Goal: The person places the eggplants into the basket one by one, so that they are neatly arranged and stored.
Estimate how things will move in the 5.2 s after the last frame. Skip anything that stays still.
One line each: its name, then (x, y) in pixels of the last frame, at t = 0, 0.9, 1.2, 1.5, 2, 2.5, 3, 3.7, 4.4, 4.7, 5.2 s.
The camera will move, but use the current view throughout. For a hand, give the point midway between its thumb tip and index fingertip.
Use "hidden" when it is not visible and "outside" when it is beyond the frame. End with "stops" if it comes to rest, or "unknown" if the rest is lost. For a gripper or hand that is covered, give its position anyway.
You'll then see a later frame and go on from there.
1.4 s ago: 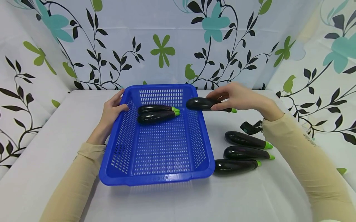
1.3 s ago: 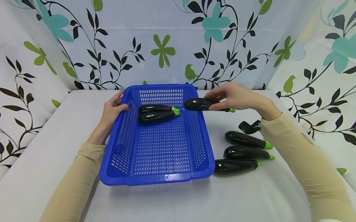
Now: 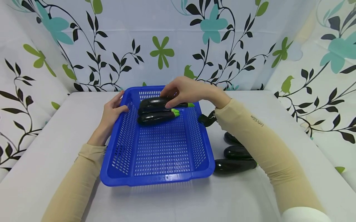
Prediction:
dark purple eggplant with green stem: (164, 104) (153, 116) (153, 119) (153, 122) (156, 127) stops
right hand: (161, 103) (148, 115) (148, 118) (148, 122) (152, 126) (154, 127) (155, 124) (154, 122) (146, 115) (150, 110) (166, 104)

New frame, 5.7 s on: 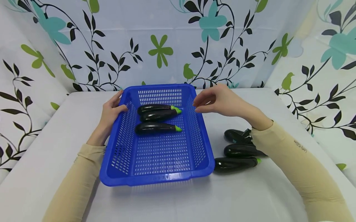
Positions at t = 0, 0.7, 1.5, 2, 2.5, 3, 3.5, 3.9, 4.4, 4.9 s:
dark purple eggplant with green stem: (241, 138) (241, 138) (241, 138) (241, 138) (246, 137) (246, 137) (244, 137) (245, 132) (238, 124) (227, 118)
right hand: (193, 108) (221, 124) (244, 132) (244, 135) (243, 137) (242, 137) (241, 136) (242, 133) (237, 126) (228, 119)

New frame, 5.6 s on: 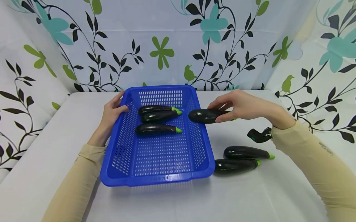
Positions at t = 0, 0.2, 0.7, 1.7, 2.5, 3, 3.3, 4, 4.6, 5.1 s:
dark purple eggplant with green stem: (211, 116) (205, 116) (190, 115) (144, 123) (152, 132) (156, 137) stops
right hand: (209, 117) (203, 117) (188, 115) (143, 123) (147, 132) (151, 136) (151, 138) (152, 136) (149, 129) (156, 124)

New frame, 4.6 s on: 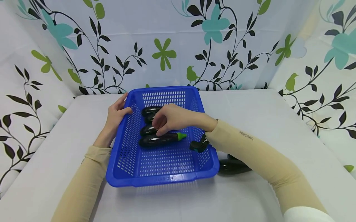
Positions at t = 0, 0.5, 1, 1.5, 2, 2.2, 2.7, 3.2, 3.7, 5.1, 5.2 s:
dark purple eggplant with green stem: (231, 157) (231, 157) (231, 157) (231, 157) (231, 157) (231, 157) (231, 157) (231, 157) (231, 157) (250, 150) (249, 150)
right hand: (152, 130) (159, 125) (178, 122) (200, 120) (217, 125) (222, 128) (230, 135) (238, 140) (243, 144) (239, 148) (240, 148)

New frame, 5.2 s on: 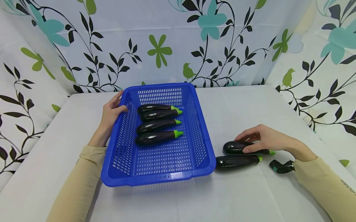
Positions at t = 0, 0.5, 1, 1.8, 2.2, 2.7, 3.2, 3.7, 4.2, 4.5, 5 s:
dark purple eggplant with green stem: (246, 148) (247, 144) (242, 131) (226, 120) (209, 120) (183, 121) (161, 122) (154, 131) (152, 143) (155, 147) (156, 150)
right hand: (237, 146) (237, 142) (233, 129) (215, 119) (197, 120) (170, 121) (146, 121) (140, 131) (139, 144) (141, 148) (144, 151)

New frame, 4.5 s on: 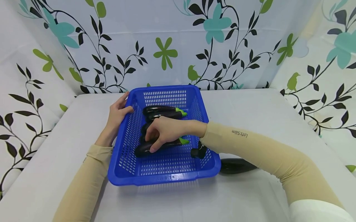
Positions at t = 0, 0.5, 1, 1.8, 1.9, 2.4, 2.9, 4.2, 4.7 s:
right hand: (146, 147) (148, 150) (149, 151) (148, 138) (148, 137) (153, 133) (164, 127) (223, 148) (229, 156)

